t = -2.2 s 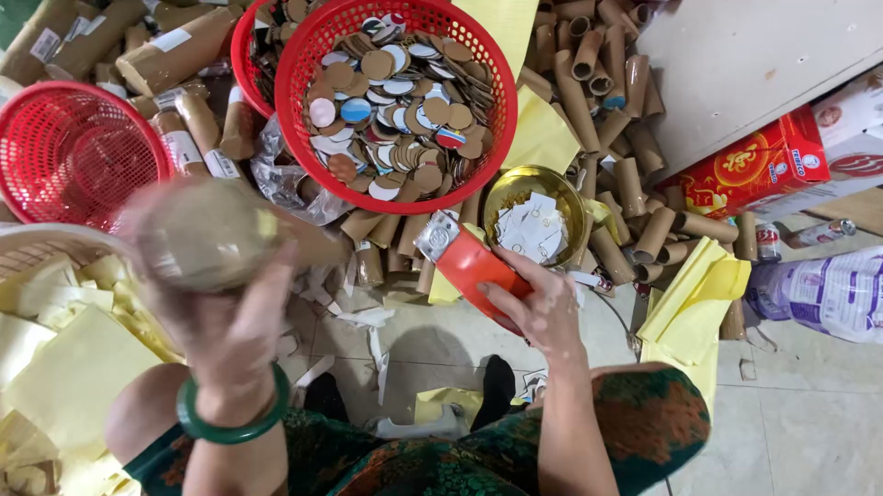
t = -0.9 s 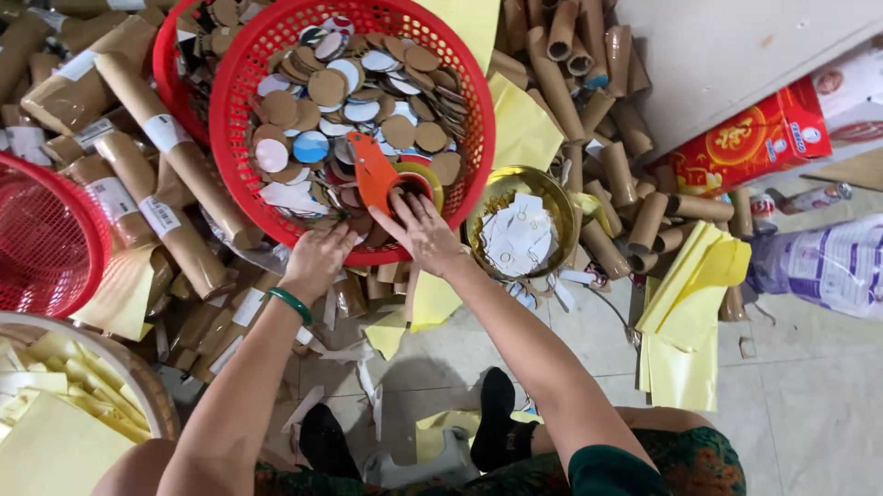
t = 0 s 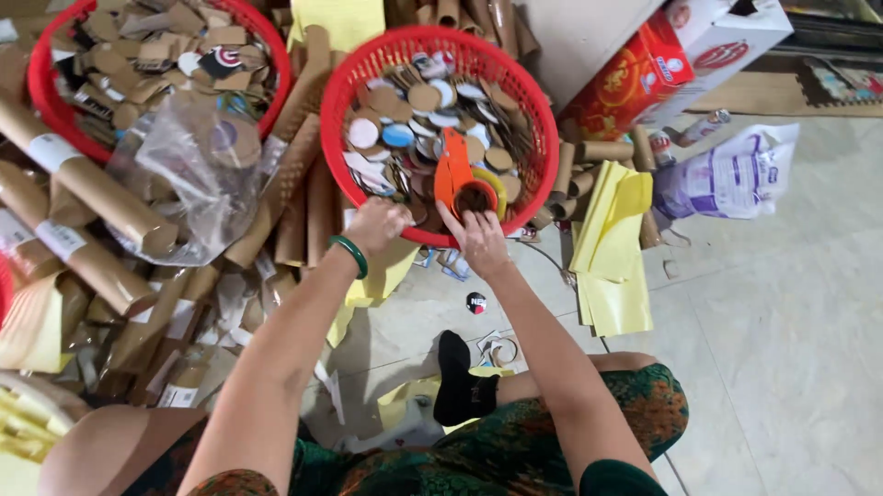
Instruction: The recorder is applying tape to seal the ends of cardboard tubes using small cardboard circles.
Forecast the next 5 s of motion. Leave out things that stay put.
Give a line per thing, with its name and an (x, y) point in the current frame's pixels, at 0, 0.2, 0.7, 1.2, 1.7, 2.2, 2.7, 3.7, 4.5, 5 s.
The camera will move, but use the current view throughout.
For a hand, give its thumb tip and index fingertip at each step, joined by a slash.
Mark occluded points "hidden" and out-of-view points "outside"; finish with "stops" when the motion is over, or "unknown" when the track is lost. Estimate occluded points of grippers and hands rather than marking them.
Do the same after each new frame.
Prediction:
orange tape dispenser: (462, 179) (464, 201) (463, 202) (451, 204) (446, 199) (467, 201) (439, 184) (413, 197) (401, 236) (393, 223)
red basket of cardboard circles: (439, 134) (451, 152) (447, 150) (451, 160) (450, 165) (455, 156) stops
cardboard tube with yellow paper inside: (276, 189) (276, 189) (276, 189) (276, 189) (276, 189) (276, 189) (292, 177) (380, 268) (392, 287) (389, 274)
left hand: (396, 226)/(405, 222) (405, 240)/(403, 240) (426, 276)/(414, 234) (401, 273)/(390, 243) (411, 271)/(402, 235) (341, 174)/(342, 161) (320, 149)/(308, 121) (394, 290)/(364, 250) (405, 306)/(384, 259) (399, 297)/(378, 253)
right hand: (464, 226)/(438, 198) (470, 245)/(444, 220) (426, 254)/(446, 207) (431, 239)/(457, 194) (443, 218)/(464, 188) (479, 207)/(481, 194) (449, 193)/(460, 180) (422, 238)/(442, 184) (393, 281)/(417, 221) (390, 270)/(409, 210)

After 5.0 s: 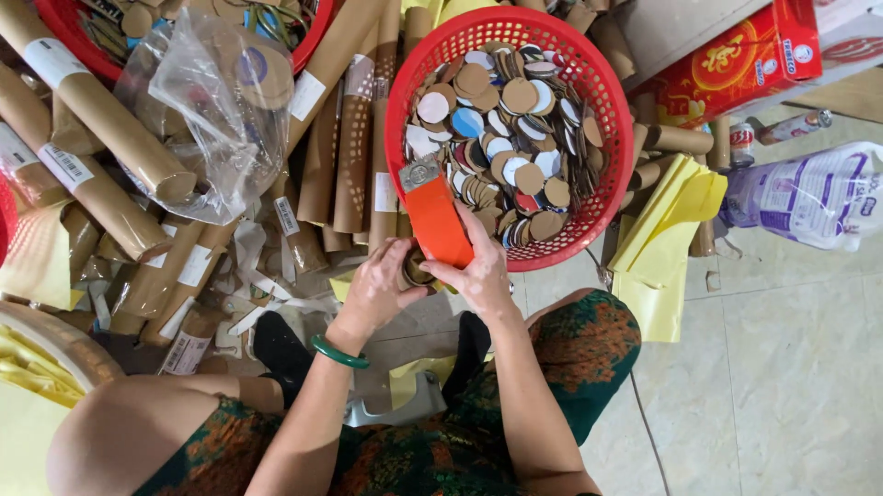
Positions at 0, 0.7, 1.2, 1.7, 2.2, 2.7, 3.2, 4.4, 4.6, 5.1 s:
orange tape dispenser: (435, 216) (458, 221) (493, 227) (515, 237) (540, 249) (561, 240) (559, 275) (522, 368) (536, 366) (487, 338)
cardboard tube with yellow paper inside: (418, 269) (422, 279) (414, 291) (414, 291) (414, 291) (414, 291) (428, 297) stops
blue and white cardboard circle: (468, 123) (468, 123) (468, 123) (468, 123) (476, 128) (465, 174) (439, 289) (425, 285) stops
left hand: (423, 292)/(409, 241) (429, 305)/(418, 246) (426, 329)/(430, 251) (445, 207)/(448, 187) (469, 151)/(467, 129) (463, 201)/(452, 157) (431, 315)/(435, 262) (387, 250)/(398, 252) (366, 257)/(373, 261) (456, 290)/(426, 254)
right hand: (421, 269)/(455, 205) (441, 264)/(480, 211) (478, 265)/(515, 218) (508, 260)/(539, 226) (558, 267)/(569, 248) (572, 268)/(582, 245) (577, 306)/(583, 275) (553, 420)/(537, 340) (558, 413)/(547, 344) (492, 369)/(497, 316)

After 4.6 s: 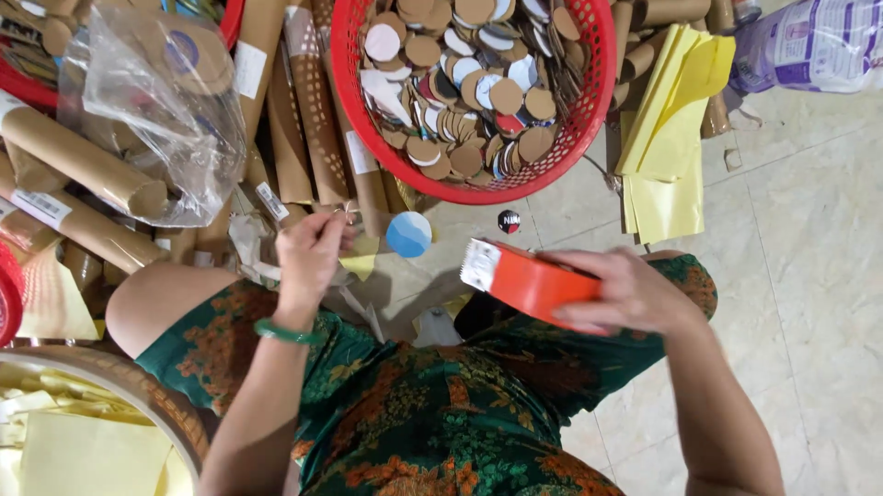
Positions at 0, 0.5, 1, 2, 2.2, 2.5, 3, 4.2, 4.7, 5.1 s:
orange tape dispenser: (535, 285) (481, 270) (532, 229) (511, 271) (569, 301) (523, 273) (581, 294) (510, 243) (506, 226) (514, 220)
cardboard tube with yellow paper inside: (408, 245) (409, 240) (436, 246) (446, 250) (448, 251) (448, 251) (448, 251) (432, 252) (401, 229) (391, 230)
blue and white cardboard circle: (408, 234) (409, 228) (438, 238) (447, 243) (450, 244) (450, 244) (450, 244) (432, 242) (399, 208) (391, 212)
left hand: (344, 221)/(353, 224) (440, 231)/(400, 202) (445, 266)/(446, 214) (435, 214)/(447, 209) (303, 147)/(315, 160) (438, 221)/(455, 216) (376, 209)/(384, 205) (454, 244)/(418, 212) (416, 204)/(414, 197) (418, 236)/(384, 213)
right hand: (564, 326)/(543, 261) (491, 299)/(487, 246) (554, 271)/(560, 214) (544, 322)/(535, 252) (619, 338)/(596, 269) (573, 319)/(555, 245) (619, 331)/(585, 267) (518, 285)/(529, 226) (514, 258)/(524, 207) (520, 252)/(533, 205)

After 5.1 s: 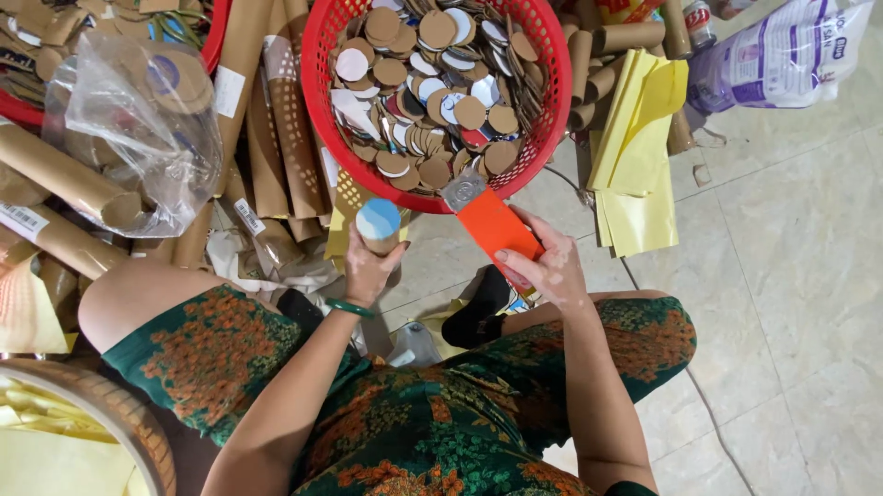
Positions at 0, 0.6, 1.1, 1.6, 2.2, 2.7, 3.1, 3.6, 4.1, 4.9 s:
orange tape dispenser: (494, 226) (497, 210) (474, 206) (509, 200) (467, 213) (477, 211) (476, 212) (464, 237) (458, 232) (472, 233)
cardboard tube with yellow paper inside: (378, 237) (363, 208) (425, 250) (433, 283) (420, 226) (426, 225) (426, 225) (426, 225) (414, 273) (418, 239)
maroon cardboard circle: hidden hidden hidden hidden hidden hidden hidden (409, 211) (412, 219) (419, 232)
left hand: (405, 245)/(373, 223) (305, 174)/(229, 154) (386, 223)/(390, 196) (447, 291)/(428, 233) (441, 246)/(415, 205) (401, 171)/(393, 164) (400, 166)/(393, 166) (395, 206)/(393, 200) (443, 304)/(442, 294) (405, 220)/(403, 210)
right hand: (499, 256)/(512, 212) (504, 245)/(519, 209) (501, 231)/(498, 202) (519, 237)/(531, 201) (454, 261)/(483, 206) (460, 261)/(493, 205) (459, 260)/(494, 204) (454, 277)/(470, 225) (452, 273)/(472, 223) (468, 282)/(496, 227)

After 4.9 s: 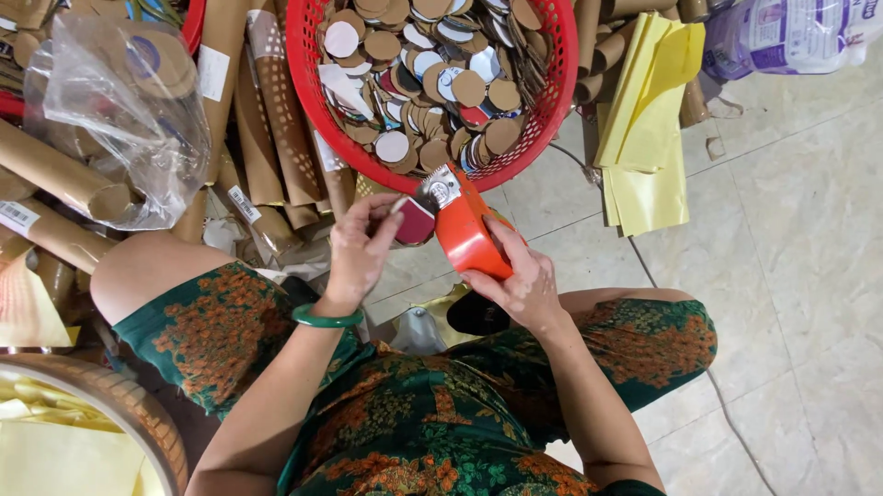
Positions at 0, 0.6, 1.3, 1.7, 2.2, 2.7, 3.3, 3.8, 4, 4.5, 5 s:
orange tape dispenser: (466, 225) (494, 219) (494, 219) (481, 263) (546, 271) (481, 262) (504, 250) (493, 257) (496, 253) (552, 256) (480, 260)
cardboard tube with yellow paper inside: (410, 230) (413, 234) (413, 237) (415, 235) (417, 234) (409, 240) (414, 239) (414, 239) (414, 239) (414, 239) (416, 249)
left hand: (395, 211)/(393, 200) (413, 228)/(402, 201) (430, 256)/(407, 203) (398, 211)/(416, 204) (358, 215)/(366, 213) (443, 238)/(398, 197) (420, 265)/(415, 198) (413, 211)/(425, 212) (398, 205)/(418, 209) (354, 220)/(359, 219) (435, 238)/(419, 210)
right hand: (463, 276)/(492, 218) (495, 253)/(521, 204) (496, 255)/(523, 205) (516, 312)/(512, 241) (571, 303)/(554, 248) (492, 294)/(485, 242) (536, 291)/(524, 227) (534, 305)/(514, 231) (543, 300)/(514, 230) (581, 286)/(559, 235) (493, 285)/(481, 241)

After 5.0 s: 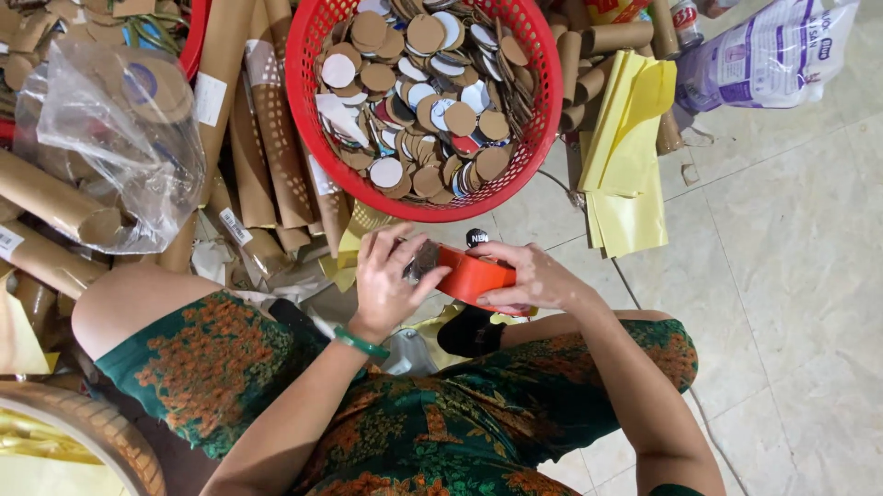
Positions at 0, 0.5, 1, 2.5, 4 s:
orange tape dispenser: (472, 277) (490, 264) (475, 263) (452, 263) (417, 262)
cardboard tube with yellow paper inside: (410, 266) (390, 248) (404, 260) (28, 242) hidden
left hand: (429, 256)/(413, 228) (412, 235)/(398, 216) (429, 264)/(393, 230) (186, 328)/(138, 336) (346, 228)/(303, 210)
right hand: (485, 302)/(473, 259) (473, 311)/(469, 251) (476, 304)/(472, 246) (486, 287)/(468, 289) (436, 304)/(421, 244)

